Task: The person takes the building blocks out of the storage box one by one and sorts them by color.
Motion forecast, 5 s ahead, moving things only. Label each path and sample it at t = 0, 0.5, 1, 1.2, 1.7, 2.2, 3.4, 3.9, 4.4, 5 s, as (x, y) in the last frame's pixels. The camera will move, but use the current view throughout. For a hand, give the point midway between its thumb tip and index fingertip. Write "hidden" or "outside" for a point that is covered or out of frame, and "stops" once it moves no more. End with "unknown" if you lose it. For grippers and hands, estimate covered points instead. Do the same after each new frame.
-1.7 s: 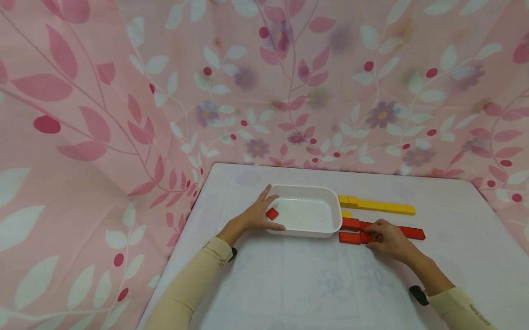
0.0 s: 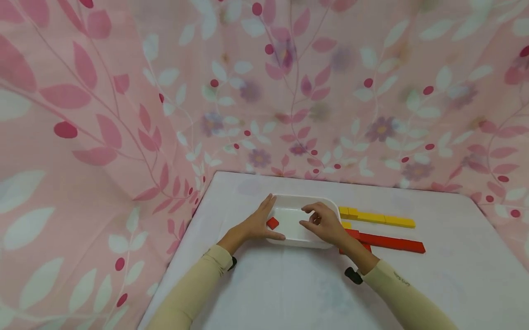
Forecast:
small red block: (273, 223) (273, 223) (273, 223) (273, 223) (274, 223) (276, 223) (281, 216) (299, 212) (339, 217) (367, 232)
right hand: (299, 219) (279, 215) (272, 221) (269, 223) (270, 227) (272, 228) (277, 219) (294, 216) (335, 220) (363, 234)

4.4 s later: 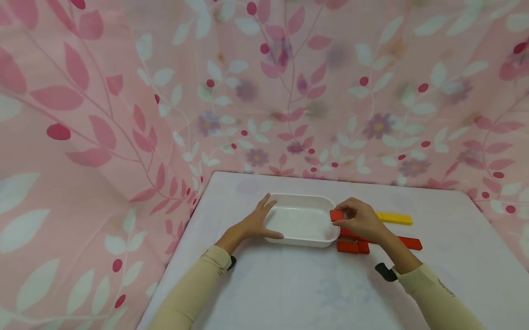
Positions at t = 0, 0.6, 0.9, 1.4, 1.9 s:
small red block: (336, 215) (364, 230) (370, 234) (375, 243) (376, 248)
right hand: (333, 219) (360, 232) (368, 237) (372, 247) (372, 252)

